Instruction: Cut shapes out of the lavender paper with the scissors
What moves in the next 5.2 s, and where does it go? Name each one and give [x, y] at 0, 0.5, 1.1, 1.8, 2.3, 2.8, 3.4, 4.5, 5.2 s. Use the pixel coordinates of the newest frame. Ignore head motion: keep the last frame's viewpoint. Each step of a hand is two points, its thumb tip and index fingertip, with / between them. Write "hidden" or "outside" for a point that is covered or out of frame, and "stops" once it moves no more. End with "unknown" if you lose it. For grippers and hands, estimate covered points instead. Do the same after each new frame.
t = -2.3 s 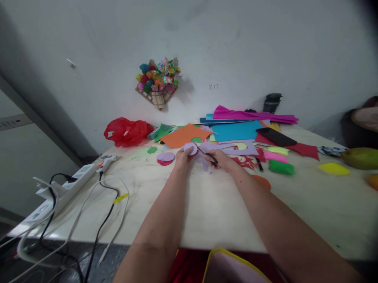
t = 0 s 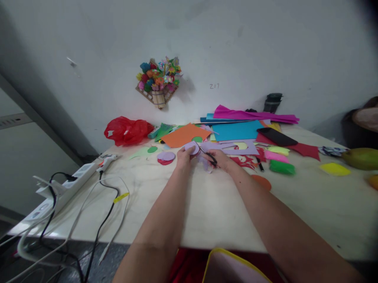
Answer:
round lavender paper cutout: [192, 148] [190, 147] [190, 148] [194, 150] [195, 150] [196, 153] [197, 154] [195, 151] [195, 151]

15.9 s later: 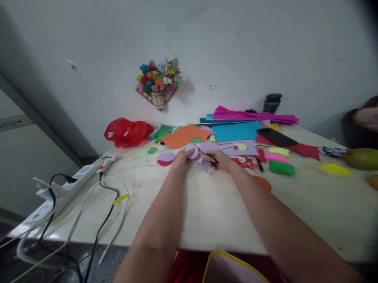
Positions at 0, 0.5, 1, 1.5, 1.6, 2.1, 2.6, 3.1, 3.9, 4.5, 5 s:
black-handled scissors: [207, 156] [207, 156] [207, 156] [208, 157] [209, 156] [213, 150] [220, 143] [216, 149] [213, 150] [212, 152] [215, 147]
round lavender paper cutout: [193, 153] [193, 153] [191, 151] [188, 150] [187, 149] [175, 152] [165, 156] [169, 158] stops
squarish lavender paper piece: hidden hidden hidden hidden hidden [202, 156] [202, 156] [202, 156] [203, 155] [202, 156] [201, 147]
left hand: [195, 149]/[194, 147] [196, 149]/[195, 148] [194, 149]/[193, 147] [192, 146]/[191, 146] [191, 145]/[190, 146] [171, 147]/[173, 150] [184, 151]/[183, 149] [199, 158]/[193, 157] [200, 159]/[196, 157] [199, 158]/[196, 158] [201, 148]/[193, 152]
right hand: [200, 157]/[206, 160] [200, 157]/[206, 160] [199, 157]/[205, 159] [202, 157]/[208, 161] [203, 157]/[208, 161] [211, 147]/[208, 152] [215, 144]/[216, 144] [213, 153]/[215, 149] [210, 153]/[212, 150] [210, 154]/[210, 150] [208, 149]/[211, 144]

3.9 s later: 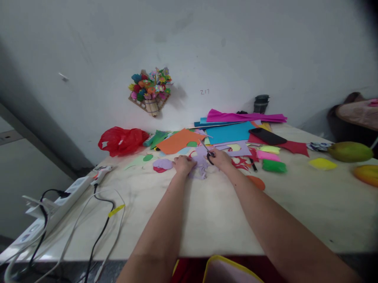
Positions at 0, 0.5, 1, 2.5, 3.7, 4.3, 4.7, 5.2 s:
black-handled scissors: [209, 153] [207, 155] [209, 150] [201, 160] stops
squarish lavender paper piece: [198, 159] [198, 159] [196, 151] [187, 151] stops
left hand: [196, 162]/[192, 162] [195, 162]/[192, 162] [196, 152]/[189, 157] [192, 151]/[189, 151] stops
right hand: [206, 156]/[208, 153] [205, 157]/[206, 154] [203, 153]/[206, 147] [192, 158]/[196, 162] stops

